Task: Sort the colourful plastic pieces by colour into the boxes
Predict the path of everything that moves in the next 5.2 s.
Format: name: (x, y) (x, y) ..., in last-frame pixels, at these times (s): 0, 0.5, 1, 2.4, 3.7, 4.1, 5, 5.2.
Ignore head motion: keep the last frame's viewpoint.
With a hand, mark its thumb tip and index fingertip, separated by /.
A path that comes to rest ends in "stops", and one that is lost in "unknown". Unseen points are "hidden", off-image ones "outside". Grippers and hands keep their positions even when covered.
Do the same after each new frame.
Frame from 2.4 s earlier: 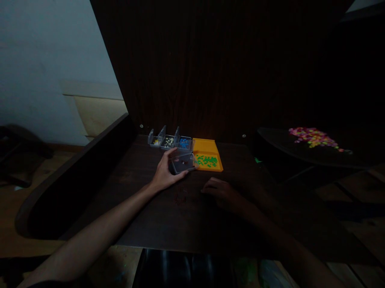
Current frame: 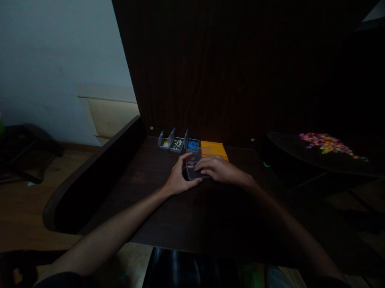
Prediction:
left hand: (201, 181)/(192, 154) (200, 180)/(191, 153) (196, 175)/(186, 150) (197, 175)/(189, 152) (200, 180)/(193, 155) stops
right hand: (203, 172)/(194, 172) (209, 168)/(201, 167) (219, 202)/(218, 190) (207, 201)/(207, 202) (209, 175)/(211, 174) (204, 169)/(203, 169) (212, 167)/(202, 166) (215, 167)/(206, 168)

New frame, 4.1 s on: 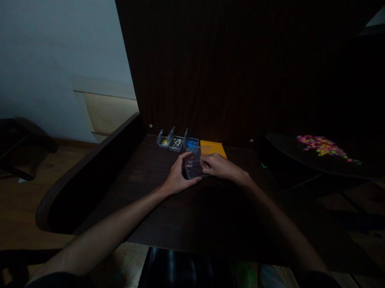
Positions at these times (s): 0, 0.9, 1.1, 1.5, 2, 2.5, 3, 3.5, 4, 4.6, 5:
left hand: (201, 179)/(192, 153) (199, 179)/(190, 153) (199, 178)/(189, 152) (198, 177)/(188, 151) (197, 176)/(188, 150) (197, 176)/(188, 150) (199, 178)/(191, 152) (200, 179)/(192, 154) (199, 177)/(190, 152) (195, 173)/(186, 148) (194, 171)/(184, 147)
right hand: (204, 169)/(203, 169) (212, 167)/(202, 166) (214, 168)/(205, 168) (214, 168)/(209, 168) (210, 201)/(217, 191) (213, 196)/(212, 191) (204, 169)/(206, 168) (189, 168)/(192, 164) (202, 170)/(201, 171) (194, 208)/(188, 182) (191, 198)/(194, 188)

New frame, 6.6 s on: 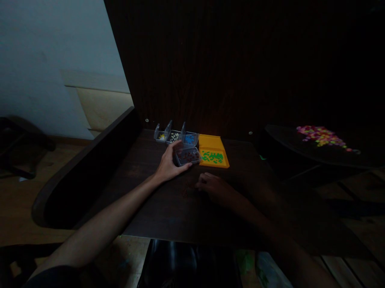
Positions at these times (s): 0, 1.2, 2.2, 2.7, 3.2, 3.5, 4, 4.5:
clear plastic box with hinged lid: (187, 155) (187, 157) (188, 157) (188, 157) (194, 163) (196, 167) stops
left hand: (190, 165)/(181, 141) (190, 166)/(181, 142) (191, 167)/(181, 143) (191, 167)/(182, 143) (199, 175)/(191, 149) (202, 178)/(194, 151) stops
right hand: (206, 188)/(194, 188) (206, 187)/(196, 190) (205, 189)/(194, 188) (209, 181)/(199, 182) (207, 164)/(202, 167) (205, 164)/(201, 166) (208, 165)/(201, 164) (211, 167)/(200, 164)

